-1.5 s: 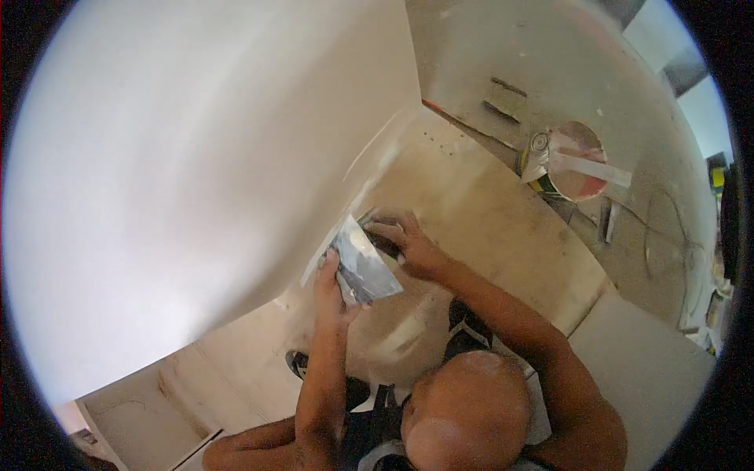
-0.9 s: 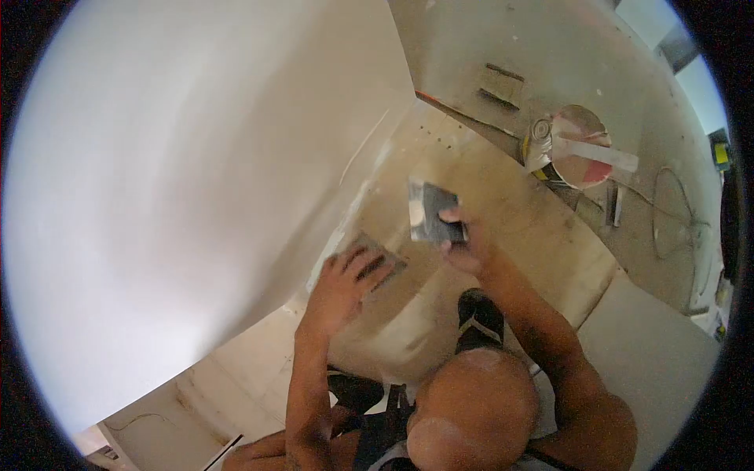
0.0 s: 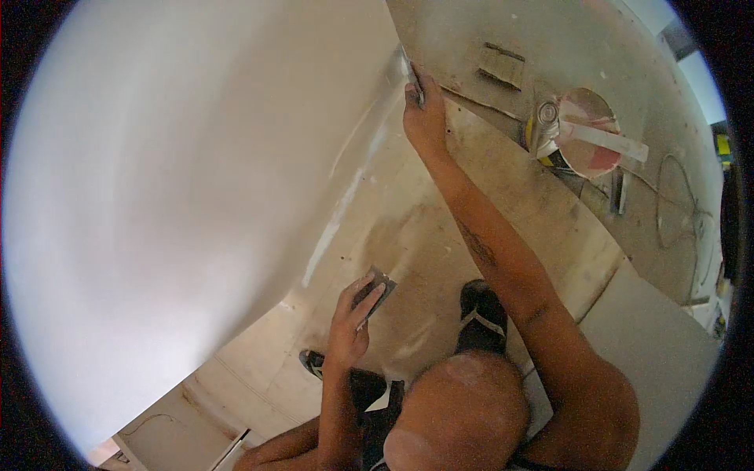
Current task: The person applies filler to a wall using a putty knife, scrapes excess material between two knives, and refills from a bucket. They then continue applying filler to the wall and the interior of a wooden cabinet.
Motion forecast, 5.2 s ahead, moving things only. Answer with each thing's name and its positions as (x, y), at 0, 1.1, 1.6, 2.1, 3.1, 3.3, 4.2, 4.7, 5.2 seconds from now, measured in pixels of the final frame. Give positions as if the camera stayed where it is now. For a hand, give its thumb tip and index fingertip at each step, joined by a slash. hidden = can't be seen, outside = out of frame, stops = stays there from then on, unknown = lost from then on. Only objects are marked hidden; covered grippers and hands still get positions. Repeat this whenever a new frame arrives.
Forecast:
shiny metal putty knife: (375, 291) (349, 290) (337, 259) (365, 279) (347, 311) (333, 318) (386, 298) (363, 308) (351, 312)
dark metal putty knife: (412, 78) (367, 259) (414, 201) (441, 144) (367, 154) (352, 180) (411, 158) (388, 120) (334, 207)
left hand: (363, 313)/(382, 287) (329, 292)/(341, 276) (336, 277)/(325, 245) (359, 303)/(385, 280) (352, 322)/(358, 303) (335, 334)/(332, 308) (347, 294)/(361, 264) (331, 313)/(349, 293) (315, 315)/(334, 295)
right hand: (412, 89)/(414, 68) (367, 277)/(343, 248) (414, 241)/(401, 213) (441, 159)/(435, 152) (364, 170)/(367, 141) (346, 196)/(352, 166) (413, 172)/(398, 143) (390, 145)/(390, 111) (341, 224)/(336, 191)

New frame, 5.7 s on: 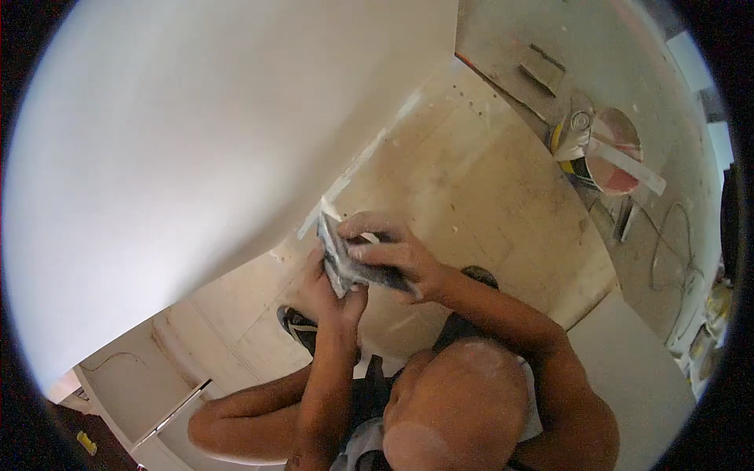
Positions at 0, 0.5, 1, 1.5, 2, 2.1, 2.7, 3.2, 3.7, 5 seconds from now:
shiny metal putty knife: (335, 257) (387, 236) (365, 252) (351, 271) (329, 279) (311, 294) (336, 252) (368, 266) (348, 279) (346, 225)
dark metal putty knife: (379, 266) (426, 208) (476, 83) (456, 62) (377, 133) (360, 148) (378, 257) (466, 64) (404, 107) (416, 203)
left hand: (314, 245)/(332, 231) (382, 258)/(382, 232) (352, 285)/(378, 256) (341, 297)/(362, 270) (327, 295)/(335, 276) (317, 298)/(318, 276) (315, 245)/(332, 234) (327, 257)/(348, 237) (309, 272)/(327, 255) (354, 242)/(348, 213)
right hand: (364, 261)/(347, 237) (438, 225)/(425, 203) (466, 98)/(469, 93) (451, 75)/(459, 57) (371, 147)/(386, 122) (356, 163)/(371, 138) (361, 246)/(346, 223) (460, 77)/(468, 63) (399, 124)/(411, 98) (427, 214)/(418, 207)

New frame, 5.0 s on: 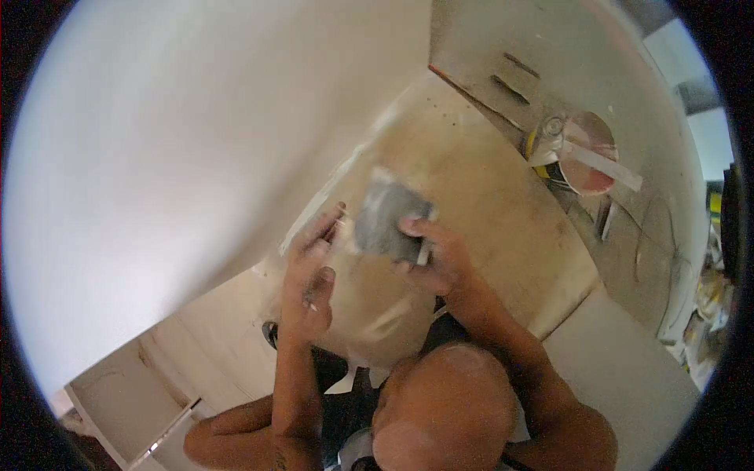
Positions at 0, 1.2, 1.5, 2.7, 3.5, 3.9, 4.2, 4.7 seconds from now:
shiny metal putty knife: (326, 250) (331, 290) (293, 296) (329, 307) (314, 275) (336, 301) (320, 307) (321, 303)
dark metal putty knife: (392, 220) (382, 117) (324, 175) (405, 81) (361, 278) (419, 138) (413, 62) (308, 191)
left hand: (334, 265)/(328, 239) (327, 309)/(342, 291) (287, 316)/(275, 280) (286, 308)/(308, 279) (289, 278)/(303, 263) (290, 299)/(302, 264) (272, 305)/(292, 277) (276, 304)/(296, 270)
right hand: (404, 231)/(394, 224) (376, 129)/(383, 110) (318, 185)/(329, 162) (398, 101)/(408, 70) (352, 276)/(329, 252) (412, 148)/(411, 116) (407, 88)/(419, 55) (317, 213)/(309, 176)

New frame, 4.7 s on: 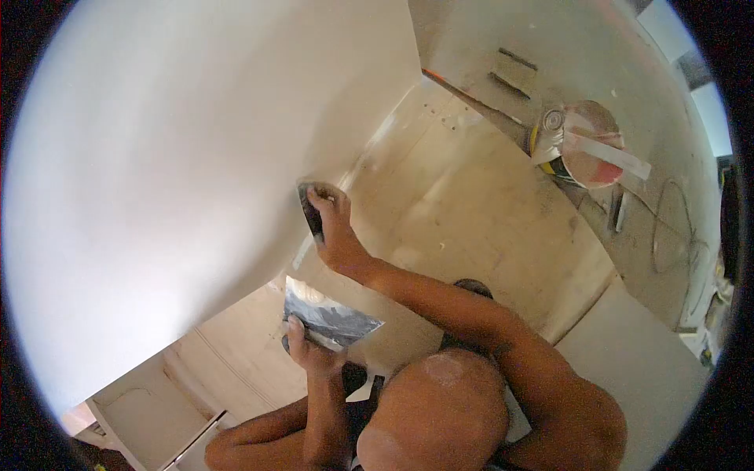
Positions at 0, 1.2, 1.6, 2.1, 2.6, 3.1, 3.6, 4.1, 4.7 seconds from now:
shiny metal putty knife: (328, 317) (464, 254) (486, 248) (464, 220) (488, 239) (481, 188) (480, 189) (497, 183) (449, 187)
dark metal putty knife: (311, 210) (522, 238) (547, 224) (607, 236) (607, 199) (493, 303) (577, 262) (560, 265) (535, 261)
left hand: (284, 320)/(303, 287) (463, 269)/(466, 203) (481, 261)/(498, 193) (445, 206)/(463, 199) (464, 206)/(488, 199) (477, 220)/(490, 212) (437, 210)/(425, 175) (455, 250)/(439, 195) (446, 279)/(461, 227)
right hand: (322, 229)/(310, 195) (531, 241)/(534, 211) (554, 229)/(561, 197) (590, 267)/(610, 238) (608, 211)/(609, 181) (514, 306)/(508, 257) (611, 266)/(602, 234) (587, 271)/(579, 244) (569, 272)/(554, 244)

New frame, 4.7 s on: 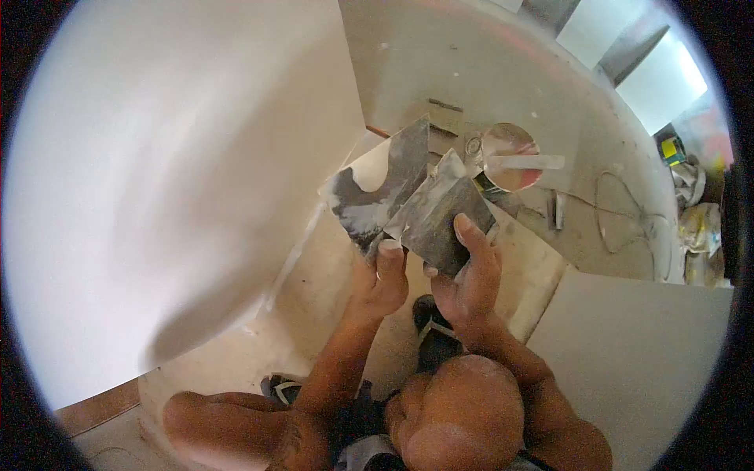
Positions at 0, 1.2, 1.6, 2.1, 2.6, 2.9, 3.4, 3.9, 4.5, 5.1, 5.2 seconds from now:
shiny metal putty knife: (377, 188) (387, 226) (414, 240) (434, 246) (435, 242) (409, 222) (415, 203) (417, 230) (433, 209) (485, 164) (492, 160)
dark metal putty knife: (441, 218) (452, 276) (459, 253) (408, 187) (496, 170) (479, 231) (467, 227) (474, 227) (478, 258) (496, 162) (507, 161)
left hand: (383, 245)/(392, 219) (351, 217)/(382, 207) (375, 226)/(393, 215) (393, 227)/(401, 211) (395, 221)/(404, 209) (368, 209)/(384, 197) (409, 225)/(403, 201) (420, 243)/(418, 211) (413, 198)/(436, 195) (484, 170)/(486, 166) (492, 174)/(490, 164)
right hand: (466, 217)/(453, 206) (467, 284)/(467, 244) (428, 268)/(421, 227) (431, 217)/(443, 191) (518, 185)/(499, 184) (476, 244)/(477, 232) (472, 235)/(471, 217) (473, 225)/(469, 212) (472, 261)/(482, 240) (506, 198)/(503, 168) (510, 181)/(511, 156)

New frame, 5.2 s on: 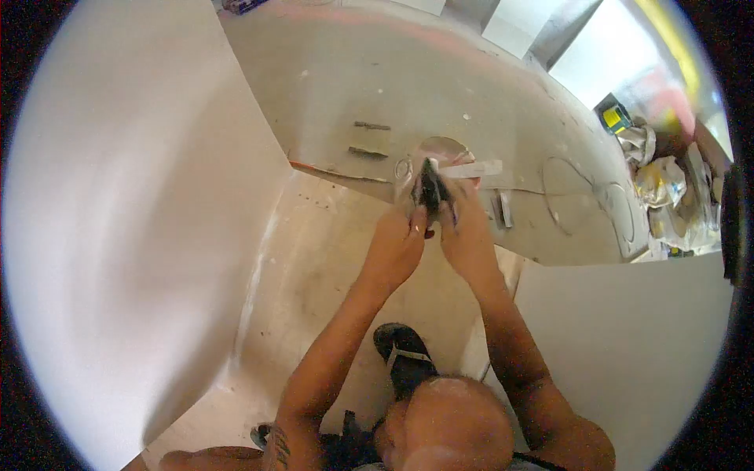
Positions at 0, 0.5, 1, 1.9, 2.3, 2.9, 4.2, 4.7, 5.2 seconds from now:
shiny metal putty knife: (422, 188) (370, 258) (354, 269) (339, 281) (289, 350) hidden hidden hidden hidden
dark metal putty knife: (439, 186) (463, 209) (464, 248) (470, 224) (461, 243) hidden hidden hidden hidden
open filler can with stir stick: (445, 162) (445, 162) (445, 162) (428, 181) (430, 186) hidden hidden hidden hidden
left hand: (423, 206)/(422, 192) (361, 262)/(368, 267) (339, 270)/(351, 269) (325, 281)/(330, 281) (273, 343)/(287, 337) unknown
right hand: (445, 206)/(442, 180) (470, 198)/(469, 198) (473, 239)/(471, 236) (456, 191)/(450, 201) (449, 211)/(446, 214) unknown

